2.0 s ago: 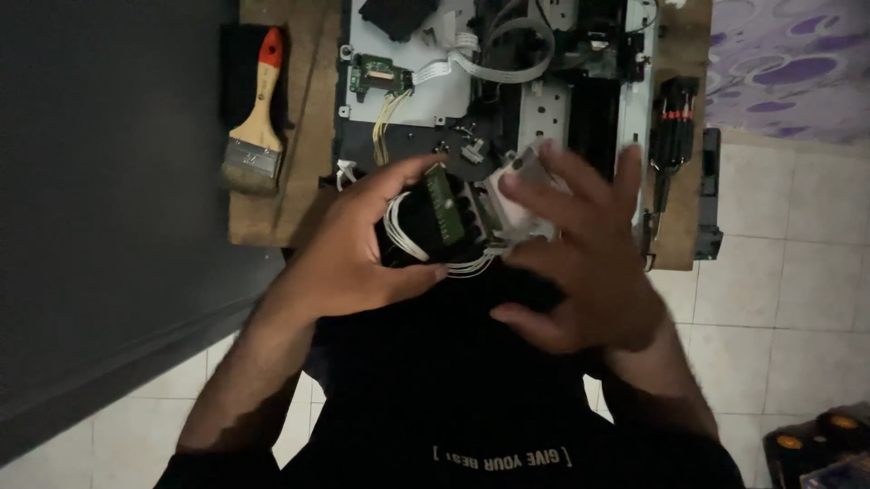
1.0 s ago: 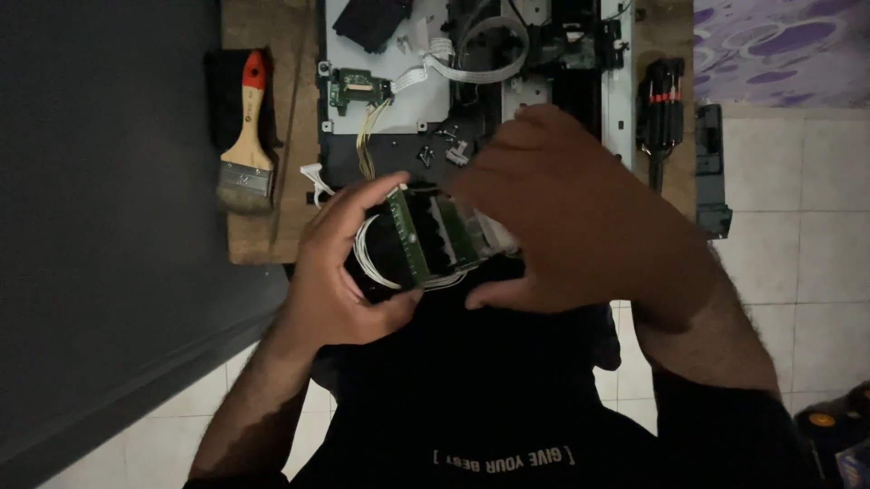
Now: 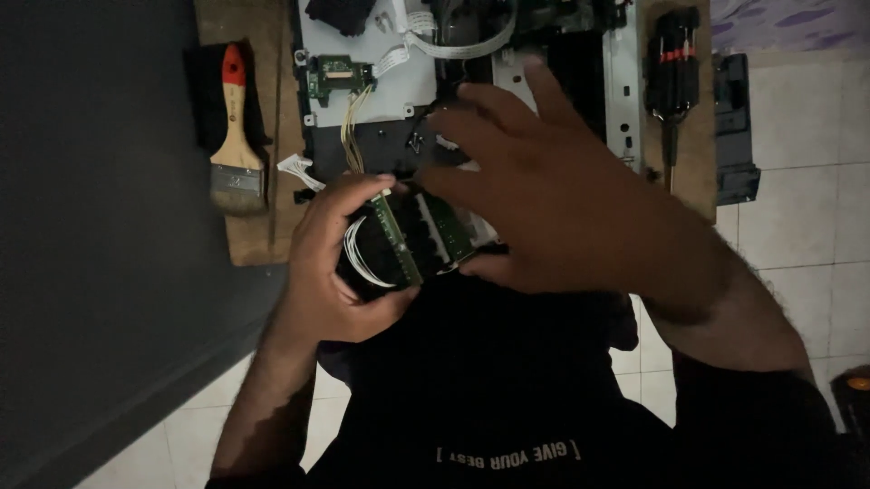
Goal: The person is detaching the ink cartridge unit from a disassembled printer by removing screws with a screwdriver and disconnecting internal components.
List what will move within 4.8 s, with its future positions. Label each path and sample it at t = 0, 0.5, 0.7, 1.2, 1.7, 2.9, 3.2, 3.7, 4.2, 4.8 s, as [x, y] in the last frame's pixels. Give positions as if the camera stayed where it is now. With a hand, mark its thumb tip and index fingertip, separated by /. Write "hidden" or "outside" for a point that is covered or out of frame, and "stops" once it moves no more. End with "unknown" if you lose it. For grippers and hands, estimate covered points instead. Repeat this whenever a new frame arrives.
black ink cartridge unit with translucent top: [412, 239] [414, 237] [414, 237] [413, 241] [404, 235] [410, 213] [416, 222] [416, 225] [410, 219] [401, 210]
narrow green circuit board: [449, 228] [451, 227] [451, 227] [451, 236] [434, 236] [429, 215] [441, 222] [452, 223] [441, 215] [429, 210]
left hand: [416, 275]/[385, 180] [410, 274]/[388, 181] [407, 275]/[388, 179] [415, 277]/[386, 190] [399, 275]/[377, 182] [398, 248]/[378, 155] [403, 264]/[380, 164] [412, 266]/[394, 173] [401, 255]/[385, 163] [397, 249]/[377, 157]
right hand: [476, 278]/[417, 172] [479, 278]/[418, 169] [480, 282]/[422, 172] [456, 287]/[417, 193] [448, 295]/[421, 184] [450, 277]/[423, 163] [473, 298]/[422, 162] [447, 287]/[421, 172] [437, 282]/[430, 162] [419, 278]/[416, 159]

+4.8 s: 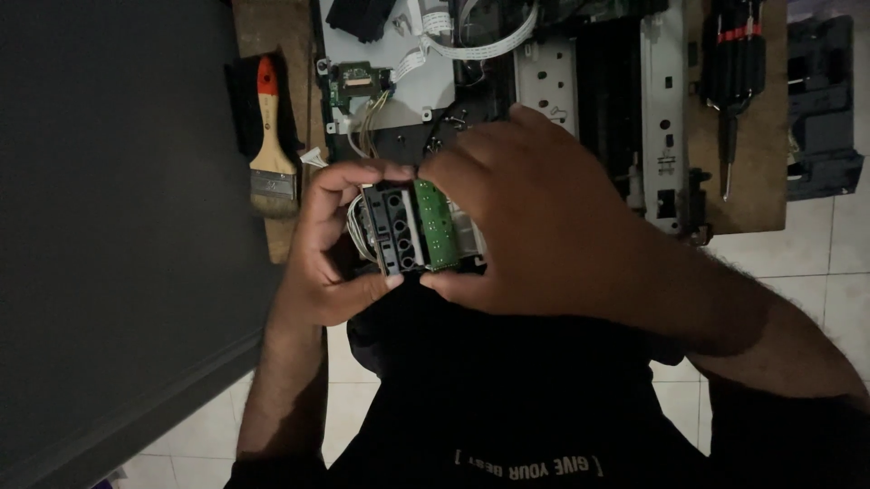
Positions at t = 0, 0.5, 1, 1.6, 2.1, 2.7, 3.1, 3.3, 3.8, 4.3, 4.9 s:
black ink cartridge unit with translucent top: [405, 228] [399, 230] [428, 207] [436, 200] [427, 205] [456, 202] [449, 232] [446, 241] [441, 249] [453, 251] [439, 248]
narrow green circuit board: [436, 225] [436, 253] [490, 298] [504, 312] [453, 286] [477, 291] [483, 315] [481, 316] [466, 329] [481, 335] [451, 331]
small gray pronged plastic piece: hidden hidden [456, 208] [453, 204] [446, 212] [478, 218] hidden hidden hidden hidden [433, 109]
left hand: [398, 268]/[379, 178] [405, 264]/[377, 159] [412, 260]/[371, 144] [430, 256]/[375, 142] [408, 250]/[374, 142] [414, 244]/[403, 146] [415, 234]/[435, 154] [414, 230]/[446, 161] [412, 232]/[455, 172] [421, 255]/[443, 177] [418, 275]/[435, 188]
right hand: [426, 293]/[422, 175] [418, 300]/[431, 203] [456, 291]/[495, 288] [491, 289]/[516, 338] [450, 352]/[449, 303] [507, 267]/[521, 246] [502, 274]/[498, 230] [503, 269]/[497, 235] [491, 274]/[484, 260] [525, 254]/[512, 235] [438, 123]/[446, 107]

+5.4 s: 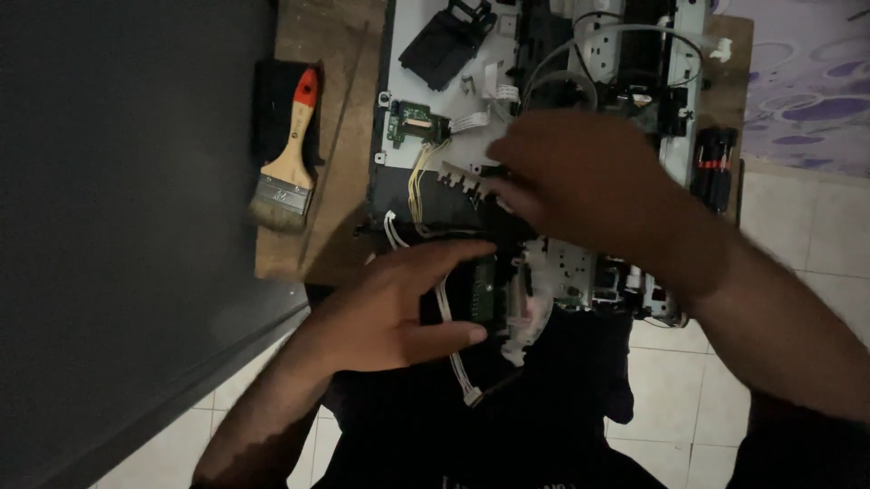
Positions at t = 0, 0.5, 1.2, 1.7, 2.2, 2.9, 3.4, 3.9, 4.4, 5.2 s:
black ink cartridge unit with translucent top: [495, 310] [500, 271] [521, 273] [561, 280] [491, 272] [457, 253] [435, 267] [442, 261] [441, 263] [449, 266]
black and red screwdriver: [714, 168] [714, 168] [714, 168] [714, 168] [714, 168] [714, 168] [714, 168] [712, 174] [708, 173] [791, 266]
narrow green circuit board: [498, 384] [534, 359] hidden hidden [552, 320] [500, 310] [462, 338] [469, 333] [463, 337] [472, 338]
left hand: [480, 329]/[495, 245] [483, 265]/[496, 210] [451, 250]/[481, 160] [424, 314]/[430, 257] [371, 223]/[388, 185] [427, 353]/[406, 294] [435, 337]/[417, 292] [440, 334]/[433, 312] [407, 337]/[419, 282] [424, 360]/[389, 291]
right hand: [491, 193]/[500, 169] [518, 415]/[572, 291] [511, 343]/[607, 261] [563, 356]/[651, 255] [484, 338]/[578, 250] [441, 329]/[530, 249] [462, 381]/[526, 296] [712, 191]/[765, 171] [686, 190]/[719, 177] [819, 311]/[838, 231]

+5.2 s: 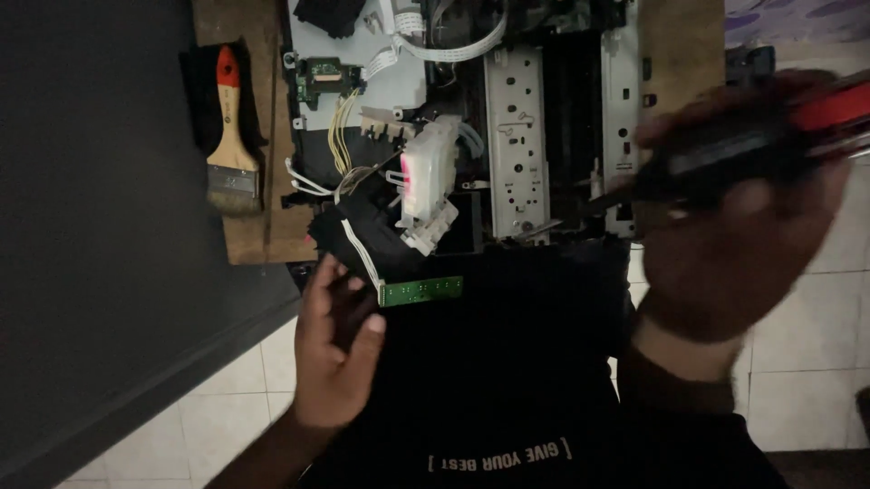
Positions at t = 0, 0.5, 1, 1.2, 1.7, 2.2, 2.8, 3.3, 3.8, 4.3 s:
black and red screwdriver: [748, 147] [697, 133] [667, 143] [669, 145] [670, 149] [671, 151] [675, 154] [672, 158] [651, 140] [648, 143]
left hand: [372, 317]/[331, 255] [435, 291]/[357, 187] [428, 269]/[361, 179] [427, 269]/[360, 178] [426, 269]/[351, 180] [434, 274]/[337, 181] [425, 279]/[345, 182] [422, 285]/[347, 179] [423, 281]/[347, 176] [436, 246]/[345, 173]
right hand: [753, 190]/[782, 88] [632, 187]/[689, 80] [585, 192]/[651, 100] [586, 190]/[650, 104] [595, 197]/[651, 108] [594, 199]/[653, 108] [596, 200]/[660, 112] [595, 202]/[656, 114] [579, 189]/[639, 102] [578, 186]/[684, 80]

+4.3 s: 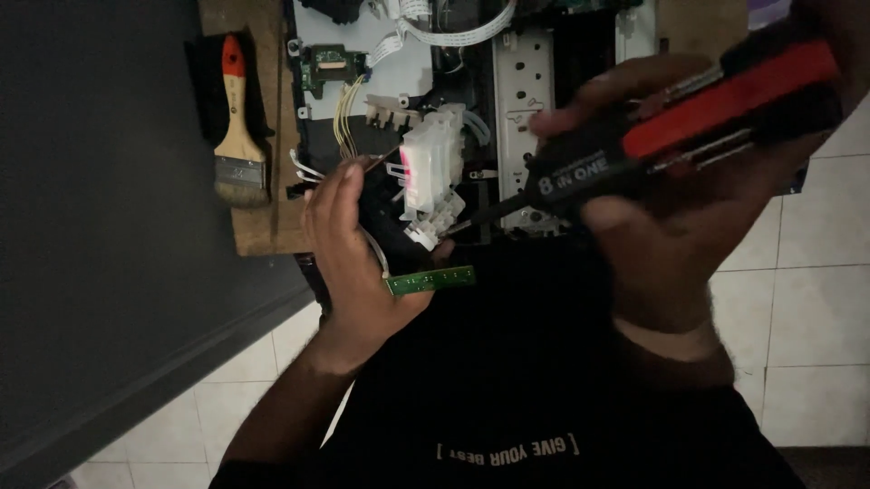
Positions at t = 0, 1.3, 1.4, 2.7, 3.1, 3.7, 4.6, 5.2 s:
black and red screwdriver: [666, 136] [662, 133] [665, 132] [675, 148] [673, 126] [653, 109] [640, 123] [661, 132]
left hand: [443, 241]/[351, 167] [443, 233]/[351, 170] [443, 234]/[350, 170] [434, 263]/[349, 177] [439, 258]/[352, 176] [440, 260]/[349, 175] [440, 275]/[348, 175] [438, 274]/[346, 184]
right hand: [591, 180]/[707, 67] [845, 164]/[758, 23] [862, 148]/[767, 20] [865, 136]/[731, 25] outside/[674, 50] [833, 58]/[662, 35] [868, 80]/[711, 24] [852, 112]/[724, 3]

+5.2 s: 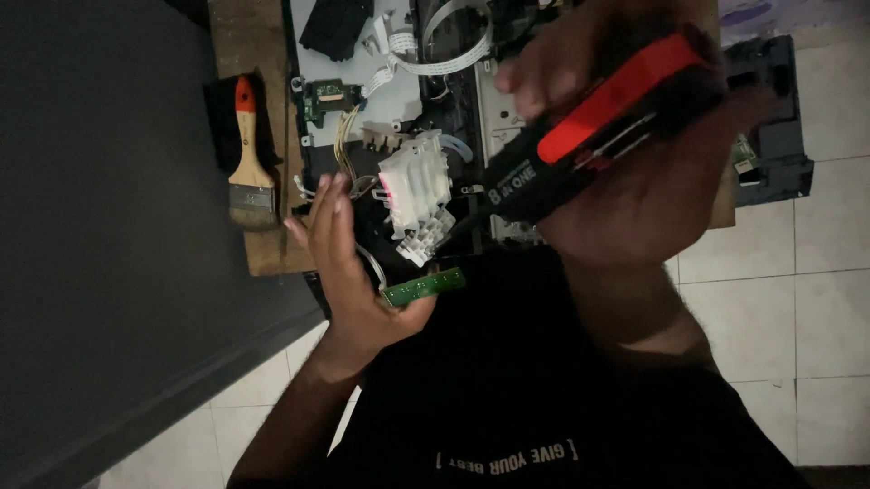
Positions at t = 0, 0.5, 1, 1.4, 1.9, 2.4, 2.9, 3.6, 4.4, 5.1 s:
black and red screwdriver: [595, 133] [597, 164] [608, 158] [594, 135] [593, 148] [594, 159] [605, 162] [590, 159] [619, 207] [614, 194]
narrow green circuit board: [423, 285] [424, 291] [422, 290] [411, 301] [434, 303] [431, 304] [442, 303] [439, 300] stops
left hand: [429, 280]/[340, 199] [408, 308]/[339, 210] [428, 277]/[357, 190] [416, 290]/[355, 183] [422, 264]/[394, 212] [423, 260]/[423, 230] [436, 261]/[441, 237] [432, 252]/[439, 243] [430, 253]/[435, 247] [430, 253]/[431, 243]
right hand: [751, 106]/[629, 21] [734, 192]/[638, 62] [739, 186]/[656, 61] [713, 137]/[652, 48] [713, 139]/[615, 45] [705, 176]/[633, 57] [769, 193]/[668, 59] [695, 207]/[641, 58] [749, 268]/[606, 145] [529, 274]/[530, 184]

